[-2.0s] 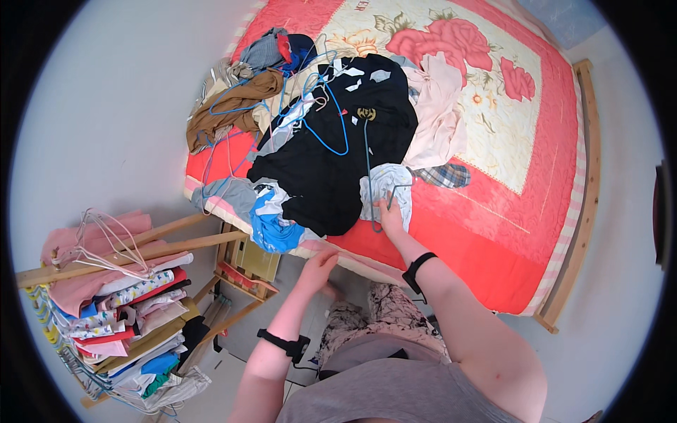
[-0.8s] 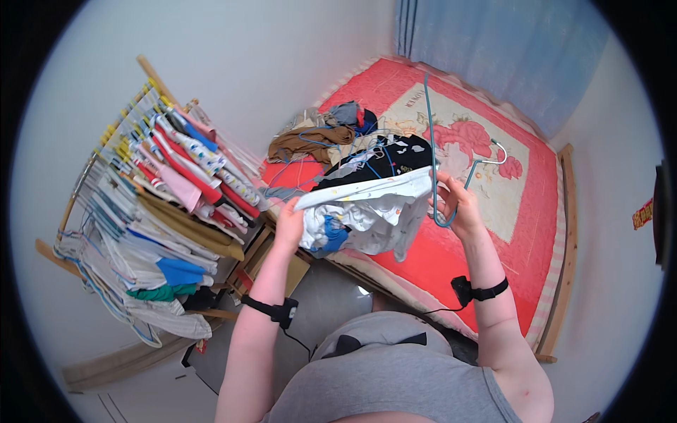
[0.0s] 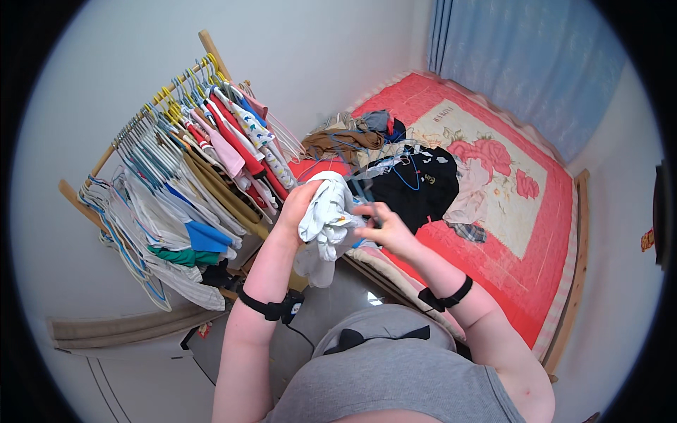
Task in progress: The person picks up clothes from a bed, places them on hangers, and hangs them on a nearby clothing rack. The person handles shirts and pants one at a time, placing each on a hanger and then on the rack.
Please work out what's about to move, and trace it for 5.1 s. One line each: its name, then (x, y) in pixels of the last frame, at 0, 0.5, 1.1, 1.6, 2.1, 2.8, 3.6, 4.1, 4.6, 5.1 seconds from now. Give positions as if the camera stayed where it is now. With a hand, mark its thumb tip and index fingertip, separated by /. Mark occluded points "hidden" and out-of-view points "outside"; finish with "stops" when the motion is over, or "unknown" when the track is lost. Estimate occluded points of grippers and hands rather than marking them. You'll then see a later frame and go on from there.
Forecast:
white patterned baby garment: (327, 220) (344, 220) (346, 208) (348, 201) (378, 207) (378, 222) (368, 242) (364, 240) (357, 245) (378, 258)
teal open-ended hanger: (362, 194) (413, 171) (428, 165) (415, 182) (402, 146) (468, 185) (413, 159) (422, 171) (408, 196) (392, 186)
left hand: (319, 179)/(336, 182) (273, 199)/(286, 197) (260, 176)/(270, 166) (275, 153)/(264, 134) (360, 238)/(341, 207) (345, 205)/(345, 196) (339, 265)/(327, 234) (310, 250)/(296, 243) (314, 213)/(325, 201) (365, 266)/(364, 253)
right hand: (357, 233)/(355, 217) (408, 195)/(408, 190) (426, 179)/(421, 175) (425, 192)/(420, 188) (407, 150)/(404, 148) (456, 195)/(454, 189) (407, 197)/(405, 193) (420, 212)/(423, 208) (415, 216)/(410, 214) (403, 223)/(400, 212)

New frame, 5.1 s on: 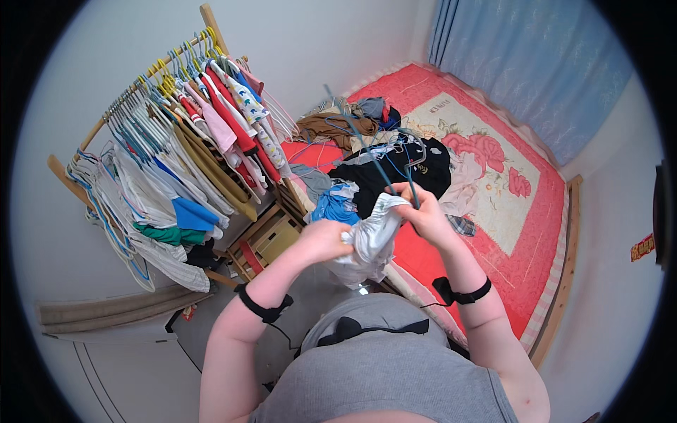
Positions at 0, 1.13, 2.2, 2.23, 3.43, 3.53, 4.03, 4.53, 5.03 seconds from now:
white patterned baby garment: (367, 242) (354, 240) (323, 197) (321, 195) (363, 221) (365, 225) (369, 227) (355, 208) (347, 215)
teal open-ended hanger: (384, 169) (389, 198) (371, 205) (370, 204) (409, 198) (409, 199) (417, 203) (419, 202) (410, 207)
left hand: (353, 250)/(352, 237) (363, 230)/(351, 234) (357, 206)/(349, 201) (356, 205)/(349, 200) (315, 200)/(337, 200) (320, 206)/(343, 207) (308, 210)/(308, 204) (280, 141)/(274, 145) (300, 164)/(292, 147)
right hand: (394, 207)/(391, 197) (404, 217)/(399, 216) (393, 211)/(392, 218) (390, 212)/(390, 216) (443, 205)/(440, 215) (445, 205)/(442, 215) (458, 210)/(452, 218) (463, 214)/(452, 222) (450, 227)/(445, 229)

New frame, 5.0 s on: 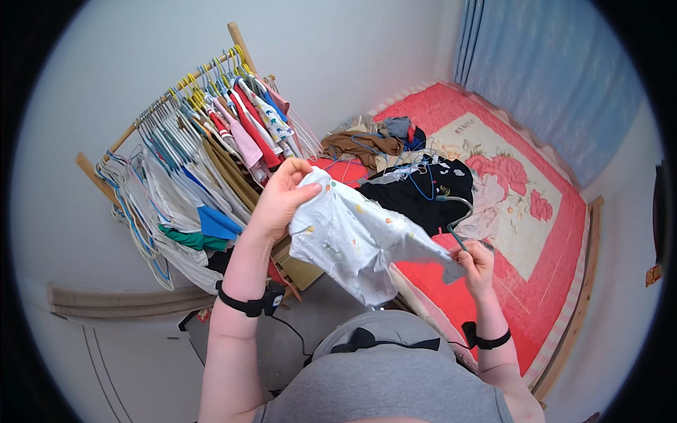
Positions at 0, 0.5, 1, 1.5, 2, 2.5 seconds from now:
white patterned baby garment: (362, 235) (369, 239) (400, 222) (405, 209) (418, 201) (391, 238)
teal open-ended hanger: (425, 229) (428, 232) (440, 218) (463, 203) (476, 192) (432, 213)
left hand: (319, 186)/(313, 168) (317, 184)/(320, 189) (356, 239)/(353, 226) (385, 256)/(385, 243) (351, 268)/(352, 265) (356, 229)/(367, 237)
right hand: (463, 251)/(457, 252) (462, 252)/(454, 257) (475, 239)/(467, 247) (507, 222)/(499, 239) (512, 211)/(503, 227) (456, 229)/(453, 237)

